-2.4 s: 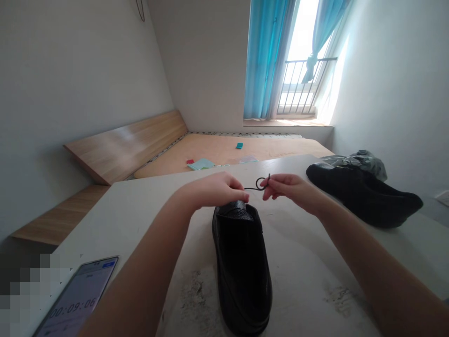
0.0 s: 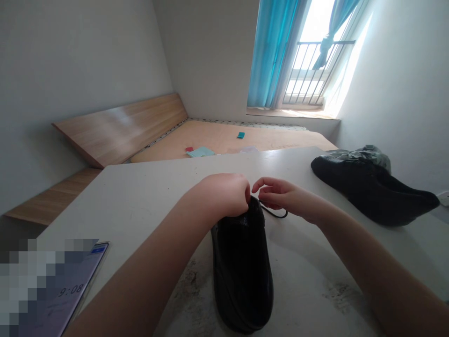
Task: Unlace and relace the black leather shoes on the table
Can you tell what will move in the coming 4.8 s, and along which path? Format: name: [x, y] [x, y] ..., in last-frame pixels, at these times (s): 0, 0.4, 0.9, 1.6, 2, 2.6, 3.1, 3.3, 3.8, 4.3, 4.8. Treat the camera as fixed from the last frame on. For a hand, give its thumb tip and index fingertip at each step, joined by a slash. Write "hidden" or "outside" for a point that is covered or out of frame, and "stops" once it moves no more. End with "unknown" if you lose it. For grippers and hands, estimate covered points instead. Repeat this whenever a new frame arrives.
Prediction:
black shoelace: [272, 213] [271, 216] [271, 217] [270, 219] [270, 223] [256, 193] [246, 194] [245, 188] [206, 183] [204, 220] [205, 197]
left hand: [243, 210]/[246, 209] [244, 210]/[246, 209] [243, 206]/[246, 206] [244, 205]/[248, 205] [246, 204]/[243, 208] [256, 173]/[258, 181] [214, 112]/[223, 101] [193, 130]/[204, 118] [201, 190]/[198, 170] [201, 199]/[202, 205] [205, 209]/[207, 214]
right hand: [256, 199]/[254, 195] [255, 200]/[253, 195] [254, 200]/[252, 196] [255, 199]/[254, 194] [251, 203]/[248, 195] [262, 174]/[260, 192] [211, 155]/[222, 175] [220, 140]/[221, 164] [214, 189]/[222, 204] [204, 199]/[220, 202] [225, 209]/[220, 204]

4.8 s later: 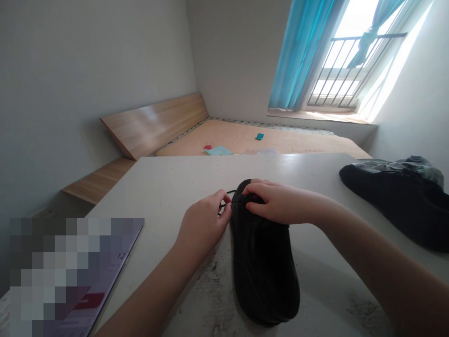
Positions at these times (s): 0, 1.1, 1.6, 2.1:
black shoelace: [229, 193] [234, 200] [236, 183] [234, 185]
left hand: [229, 204]/[230, 209] [232, 204]/[236, 200] [238, 192]/[244, 199] [232, 192]/[240, 198]
right hand: [248, 206]/[242, 201] [246, 195]/[249, 201] [237, 176]/[246, 192] [234, 190]/[227, 202]

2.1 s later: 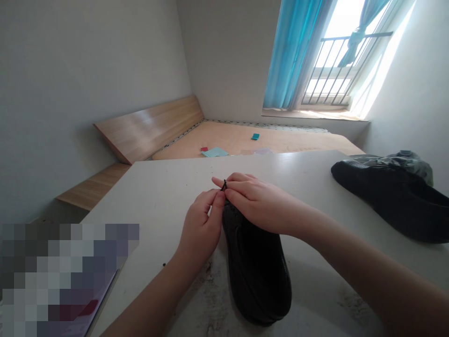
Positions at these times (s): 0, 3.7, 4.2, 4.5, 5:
black leather shoe: [256, 256] [258, 272] [257, 256] stops
black shoelace: [224, 186] hidden [291, 188] [265, 197] [247, 202]
left hand: [222, 193]/[231, 199] [321, 200]/[294, 185] [299, 99]/[317, 141] [258, 78]/[267, 107] [178, 150]/[181, 150]

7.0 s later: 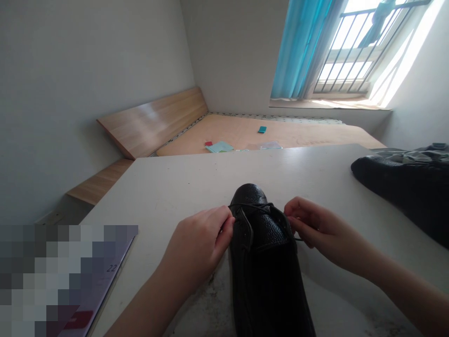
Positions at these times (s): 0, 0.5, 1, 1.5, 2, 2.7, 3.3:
left hand: [231, 219]/[226, 232] [236, 219]/[234, 228] [234, 222]/[251, 214] [230, 228]/[240, 215] [236, 220]/[238, 226] [246, 211]/[244, 218] [244, 212]/[244, 218]
right hand: [283, 218]/[288, 225] [284, 220]/[288, 229] [285, 219]/[269, 213] [297, 225]/[276, 216] [287, 223]/[286, 228] [291, 223]/[291, 231] [289, 216]/[289, 223]

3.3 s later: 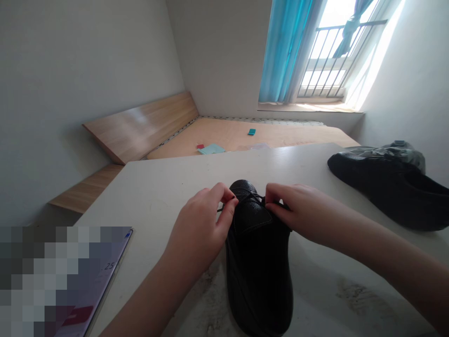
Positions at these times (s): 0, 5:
black leather shoe: [258, 256] [276, 260]
black shoelace: [250, 198] [288, 158]
left hand: [233, 201]/[233, 207] [301, 192]/[285, 203]
right hand: [272, 204]/[272, 210] [317, 48]/[302, 43]

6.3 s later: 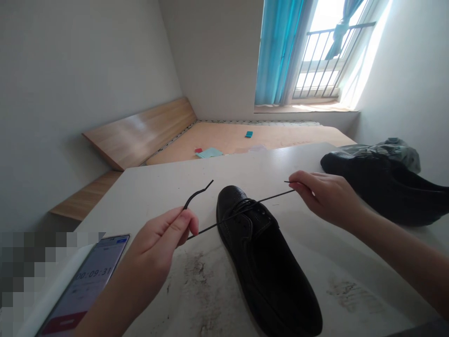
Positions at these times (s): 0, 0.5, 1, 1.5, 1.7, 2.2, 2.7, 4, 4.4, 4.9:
black leather shoe: [266, 262] [266, 262] [266, 262] [266, 262] [266, 262] [266, 262] [267, 255] [265, 253] [267, 258] [265, 263]
left hand: [191, 212]/[188, 236] [216, 223]/[221, 232] [222, 218]/[220, 234] [222, 227]/[222, 235] [224, 228]/[226, 234] [232, 225]/[238, 222] [233, 224]/[246, 214] [241, 223]/[241, 218] [229, 227]/[236, 228] [236, 227]/[238, 232]
right hand: [290, 184]/[289, 186] [269, 194]/[266, 198] [267, 207]/[265, 213] [267, 209]/[266, 214] [267, 209]/[265, 214] [270, 209]/[269, 214] [272, 209]/[271, 214] [265, 215]/[255, 210] [271, 219]/[256, 212] [262, 210]/[264, 218]

